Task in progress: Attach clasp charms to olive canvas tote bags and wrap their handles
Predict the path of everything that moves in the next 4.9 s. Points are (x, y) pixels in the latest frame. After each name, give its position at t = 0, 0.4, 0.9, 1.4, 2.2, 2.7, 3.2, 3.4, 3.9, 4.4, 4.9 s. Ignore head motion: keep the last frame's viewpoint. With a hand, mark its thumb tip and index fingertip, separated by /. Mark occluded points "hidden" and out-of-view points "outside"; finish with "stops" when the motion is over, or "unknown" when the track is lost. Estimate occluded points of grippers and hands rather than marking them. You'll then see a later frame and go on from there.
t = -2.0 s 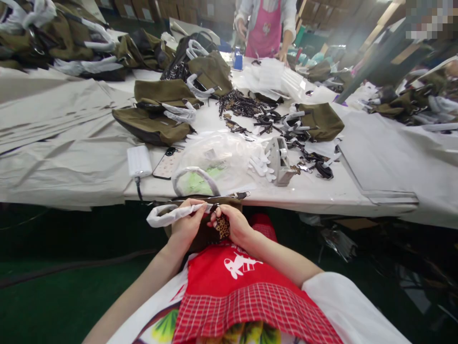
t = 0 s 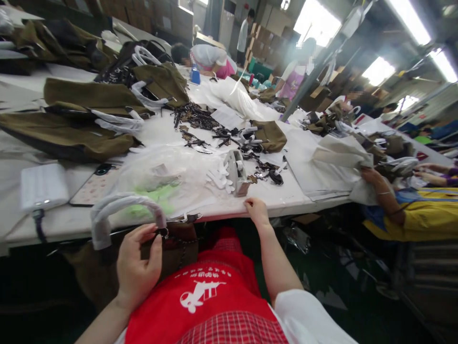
gold clasp charm with dark cord: (172, 247) hidden hidden hidden hidden (165, 253) (167, 254) (164, 255) (156, 258) (159, 257) (165, 254)
left hand: (161, 238)/(157, 228) (200, 227)/(203, 219) (231, 209)/(230, 195) (235, 213)/(235, 192) (175, 263)/(177, 272) (167, 240)/(168, 244) (166, 247)/(165, 247) (164, 249)/(165, 245) (158, 251)/(164, 247) stops
right hand: (246, 203)/(244, 204) (250, 205)/(247, 206) (260, 201)/(257, 203) (269, 210)/(267, 213) (183, 262)/(179, 264) (172, 249)/(169, 256) (173, 248)/(173, 252) (181, 238)/(179, 243) (182, 240)/(181, 246) (179, 244)/(178, 250) (179, 243)/(178, 249)

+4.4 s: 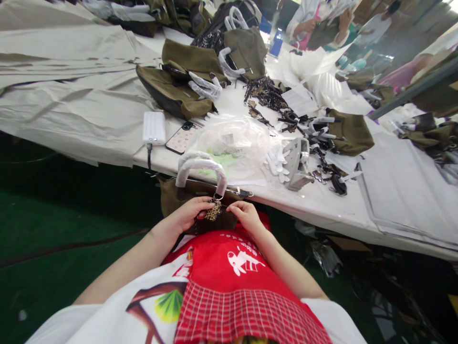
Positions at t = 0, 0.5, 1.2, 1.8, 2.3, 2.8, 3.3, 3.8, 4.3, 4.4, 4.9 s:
gold clasp charm with dark cord: (214, 211) (218, 211) (216, 204) (217, 205) (218, 200) (220, 198) (222, 198) (225, 209) hidden hidden hidden
left hand: (217, 207)/(219, 205) (218, 205)/(218, 207) (216, 194)/(216, 196) (223, 198)/(221, 200) (221, 194)/(222, 195) (222, 193)/(222, 194) (220, 189)/(219, 193) (228, 200)/(224, 203) (227, 208)/(228, 211) (227, 208)/(227, 213) (225, 208)/(223, 215)
right hand: (231, 208)/(227, 212) (230, 207)/(227, 211) (222, 204)/(218, 206) (226, 199)/(221, 195) (220, 192)/(218, 192) (220, 188)/(222, 193) (224, 189)/(226, 193) (232, 204)/(226, 204) (227, 211)/(222, 209) (227, 211)/(223, 210) (223, 211)/(225, 216)

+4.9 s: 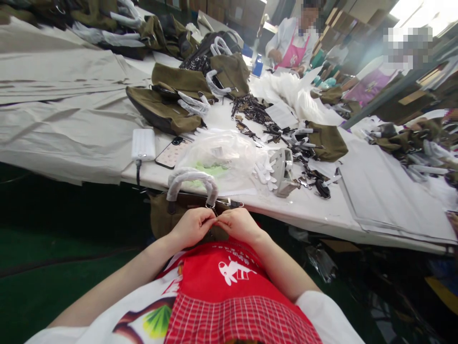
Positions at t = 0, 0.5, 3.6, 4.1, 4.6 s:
olive canvas tote bag with wrapped handles: (190, 212) (195, 217) (195, 200) (194, 233) (194, 231)
gold clasp charm with dark cord: hidden (209, 217) (217, 200) (197, 203) (200, 207)
white wrapping paper sheet: hidden hidden (299, 117) (246, 210) (189, 233)
left hand: (217, 220)/(215, 227) (203, 210)/(206, 208) (220, 188)/(218, 198) (208, 189)/(208, 194) (211, 195)/(209, 200)
right hand: (215, 223)/(217, 228) (219, 213)/(215, 212) (310, 130)/(313, 120) (253, 200)/(247, 195) (216, 202)/(211, 203)

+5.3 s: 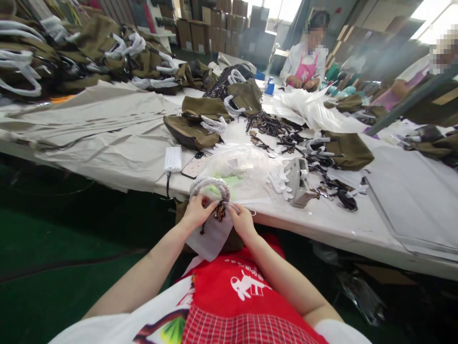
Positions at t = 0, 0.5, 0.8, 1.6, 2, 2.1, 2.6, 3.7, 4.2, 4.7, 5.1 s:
gold clasp charm with dark cord: (220, 211) (222, 215) (220, 217) (220, 216) (224, 216) (224, 217) (216, 227) hidden hidden (205, 233) (205, 232)
white wrapping paper sheet: (210, 229) (207, 231) (210, 233) (209, 234) (213, 236) (213, 237) (210, 233) (207, 240) (202, 242) (202, 240) (203, 237)
left hand: (216, 203)/(209, 203) (220, 207)/(221, 207) (219, 207)/(222, 206) (221, 213)/(224, 209) (226, 213)/(226, 208) (225, 214)/(225, 209) (225, 211)/(226, 207) (220, 210)/(224, 215) (226, 213)/(224, 213) (224, 210)/(225, 211) (226, 210)/(225, 215)
right hand: (229, 208)/(225, 208) (231, 211)/(231, 210) (231, 211)/(233, 205) (228, 210)/(233, 214) (226, 200)/(228, 206) (228, 200)/(229, 205) (231, 204)/(232, 208) (221, 208)/(225, 218) (228, 212)/(226, 221) (227, 213)/(226, 221) (230, 209)/(233, 213)

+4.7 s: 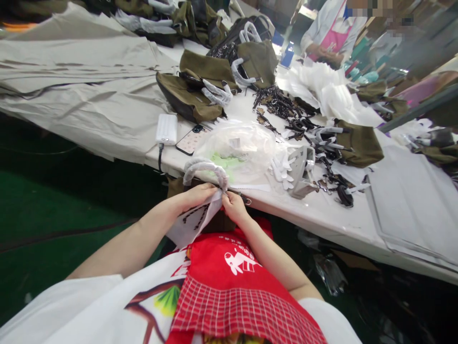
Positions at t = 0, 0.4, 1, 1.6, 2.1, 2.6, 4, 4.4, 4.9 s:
gold clasp charm with dark cord: (198, 214) (198, 213) (202, 212) (205, 214) (207, 215) (207, 217) hidden (203, 218) hidden
white wrapping paper sheet: (195, 221) (196, 218) (199, 218) (201, 214) (203, 218) (201, 221) (199, 223) (199, 223) (200, 214)
left hand: (220, 193)/(221, 194) (223, 194)/(221, 199) (221, 194)/(218, 199) (213, 204)/(218, 195) (223, 190)/(225, 199) (228, 188)/(226, 198) (228, 187)/(225, 195) (225, 193)/(223, 197) (224, 194)/(221, 197)
right hand: (223, 196)/(220, 204) (226, 192)/(229, 197) (222, 194)/(223, 197) (227, 191)/(226, 193) (228, 190)/(227, 191) (224, 205)/(220, 204) (225, 200)/(219, 193) (227, 202)/(220, 193) (310, 183)/(305, 180)

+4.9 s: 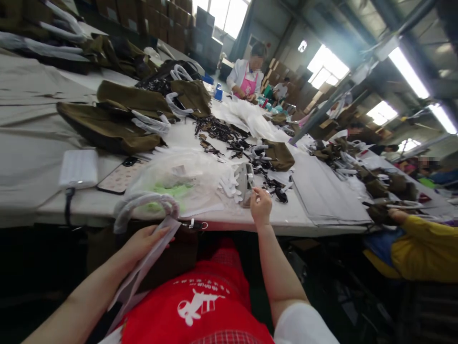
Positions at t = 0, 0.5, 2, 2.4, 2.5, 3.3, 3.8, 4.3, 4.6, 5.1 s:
gold clasp charm with dark cord: hidden hidden hidden (136, 269) (132, 278) hidden hidden hidden hidden hidden
white wrapping paper sheet: (145, 265) (150, 260) (145, 268) (126, 282) (127, 286) (132, 273) (139, 260) (144, 253) (145, 253) (153, 247)
left hand: (174, 228)/(172, 233) (173, 228)/(173, 232) (171, 228)/(173, 232) (156, 236)/(163, 247) (150, 252)/(156, 250) (136, 249)/(142, 250) (140, 253)/(144, 251) (136, 260)/(144, 240) (138, 259)/(148, 239) (144, 268)/(150, 243)
right hand: (252, 193)/(249, 192) (258, 192)/(257, 194) (170, 225)/(179, 235) (164, 255)/(163, 249) (157, 256)/(159, 256) (147, 256)/(150, 262) (142, 255)/(151, 262) (141, 250)/(148, 258) (146, 244)/(154, 254) (149, 244)/(153, 255)

